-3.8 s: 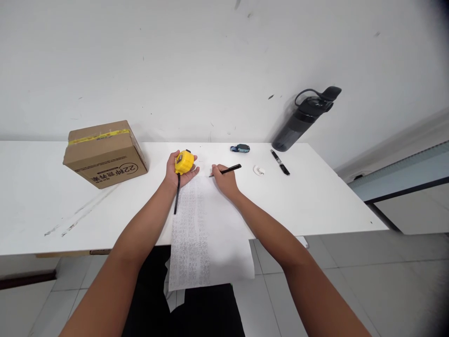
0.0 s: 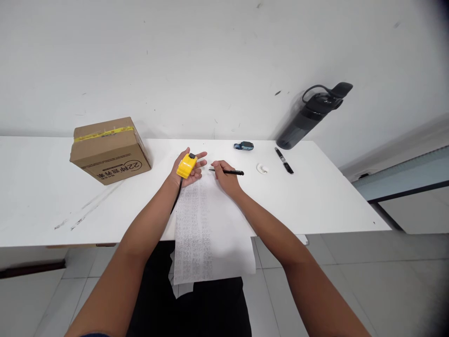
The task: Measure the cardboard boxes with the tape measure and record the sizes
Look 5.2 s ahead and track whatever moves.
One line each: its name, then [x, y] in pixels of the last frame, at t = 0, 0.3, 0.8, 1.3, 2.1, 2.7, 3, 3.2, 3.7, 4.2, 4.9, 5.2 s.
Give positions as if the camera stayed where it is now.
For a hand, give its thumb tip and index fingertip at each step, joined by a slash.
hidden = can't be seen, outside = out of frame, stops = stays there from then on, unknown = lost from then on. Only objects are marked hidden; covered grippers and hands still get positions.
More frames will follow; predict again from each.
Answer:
small cardboard box with yellow tape: [110, 151] [110, 151] [110, 151] [110, 151] [110, 151] [110, 151] [110, 151] [110, 151] [110, 151] [113, 154] [131, 195] [138, 196]
yellow tape measure: [187, 166] [192, 168] [188, 165] [186, 163] [188, 163] [188, 165] [180, 168] [175, 173] [208, 260] [237, 330] [46, 180] [51, 188]
slim black pen: [227, 171] [227, 171] [227, 171] [227, 171] [213, 163] [212, 164] [203, 166] [191, 161] [172, 156] stops
left hand: [189, 148]/[205, 153] [193, 149]/[205, 153] [184, 145]/[203, 150] [184, 145]/[204, 149] [185, 145]/[204, 150] [184, 146]/[203, 150] [179, 149]/[194, 150] [171, 156]/[180, 159] [188, 231]/[194, 213] [96, 170]/[94, 143] [66, 212]/[73, 191] [66, 217]/[70, 192]
right hand: [214, 161]/[212, 168] [215, 161]/[212, 168] [215, 161]/[212, 167] [214, 161]/[212, 167] [214, 166]/[212, 159] [210, 168]/[208, 160] [196, 177]/[196, 157] [192, 169]/[193, 150] [209, 289]/[190, 231] outside/[222, 288] outside/[55, 182] [1, 192]/[55, 183]

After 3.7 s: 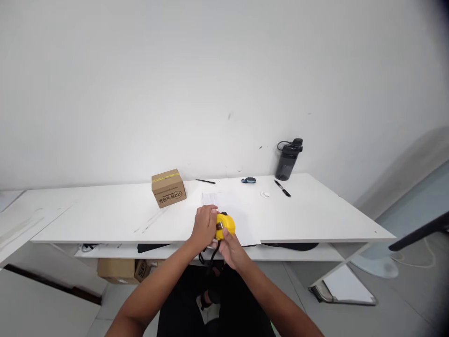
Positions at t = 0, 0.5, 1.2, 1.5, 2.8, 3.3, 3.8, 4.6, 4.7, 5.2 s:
small cardboard box with yellow tape: [168, 187] [169, 187] [177, 213] [181, 213] [180, 214] [180, 210] [179, 210] [181, 213] [181, 212] [184, 215]
yellow tape measure: [224, 226] [253, 294] [163, 187] [160, 192] [160, 195] [193, 195] [196, 197] [157, 198] [159, 193] [170, 187]
left hand: [214, 209]/[217, 207] [167, 191]/[166, 179] [158, 207]/[156, 202] [158, 209]/[155, 202] [158, 208]/[160, 201] [158, 207]/[160, 200] [157, 208]/[159, 201] [158, 208]/[158, 201] [158, 208]/[155, 202] [163, 204]/[156, 199]
right hand: [223, 226]/[215, 214] [253, 294]/[242, 272] [154, 186]/[162, 190] [150, 191]/[159, 192] [157, 202]/[164, 193] [191, 204]/[195, 193] [197, 206]/[200, 197] [156, 205]/[163, 197] [156, 197]/[163, 192] [169, 190]/[171, 178]

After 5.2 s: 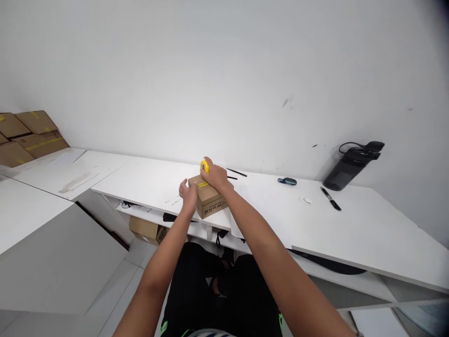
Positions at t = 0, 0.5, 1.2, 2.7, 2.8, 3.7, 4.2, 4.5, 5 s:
yellow tape measure: [204, 167] [202, 169] [220, 188] [225, 197] [225, 198] [226, 199] [215, 184] [204, 174] [224, 159]
left hand: [195, 181]/[188, 175] [200, 177]/[202, 174] [203, 175]/[204, 174] [205, 172]/[201, 177] [205, 172]/[201, 177] [205, 172]/[200, 177] [204, 172]/[200, 177] [202, 169]/[200, 178] [190, 172]/[190, 182]
right hand: [203, 170]/[206, 158] [199, 173]/[200, 163] [217, 193]/[217, 179] [223, 202]/[223, 188] [223, 202]/[223, 188] [223, 202]/[225, 189] [212, 188]/[213, 175] [202, 180]/[204, 167] [218, 164]/[231, 154]

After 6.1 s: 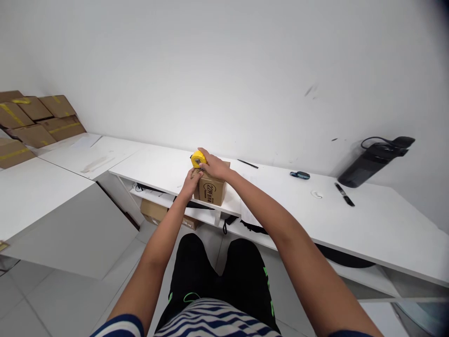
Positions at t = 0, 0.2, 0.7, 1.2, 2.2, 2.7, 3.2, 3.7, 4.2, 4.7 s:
yellow tape measure: [199, 159] [200, 159] [234, 166] [239, 168] [239, 169] [240, 169] [240, 169] [238, 167] [198, 159] [257, 177]
right hand: [201, 164]/[198, 149] [203, 164]/[201, 150] [234, 172]/[233, 158] [240, 175]/[238, 162] [240, 176]/[239, 162] [240, 176]/[238, 163] [240, 176]/[239, 163] [239, 175]/[238, 160] [202, 165]/[199, 152] [255, 182]/[257, 173]

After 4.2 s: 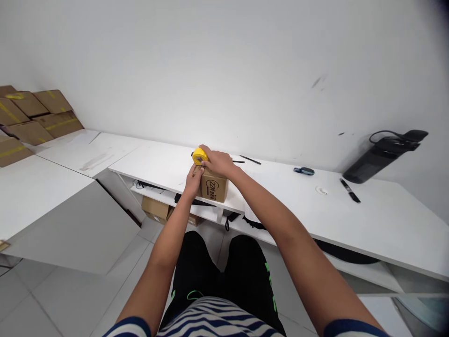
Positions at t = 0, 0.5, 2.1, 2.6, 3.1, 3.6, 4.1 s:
small cardboard box with yellow tape: [213, 182] [213, 175] [215, 159] stops
yellow tape measure: [200, 156] [262, 174] [268, 180] stops
slim black pen: [250, 159] [250, 159] [247, 155] [276, 162] [283, 166] [290, 170] [292, 170]
left hand: [203, 168]/[200, 162] [203, 166]/[198, 159] [253, 175]/[260, 176] [270, 174]/[275, 177] [275, 175]/[282, 182] stops
right hand: [203, 162]/[200, 148] [260, 179]/[262, 170] [247, 152]/[249, 149] [270, 151]/[270, 147] unknown

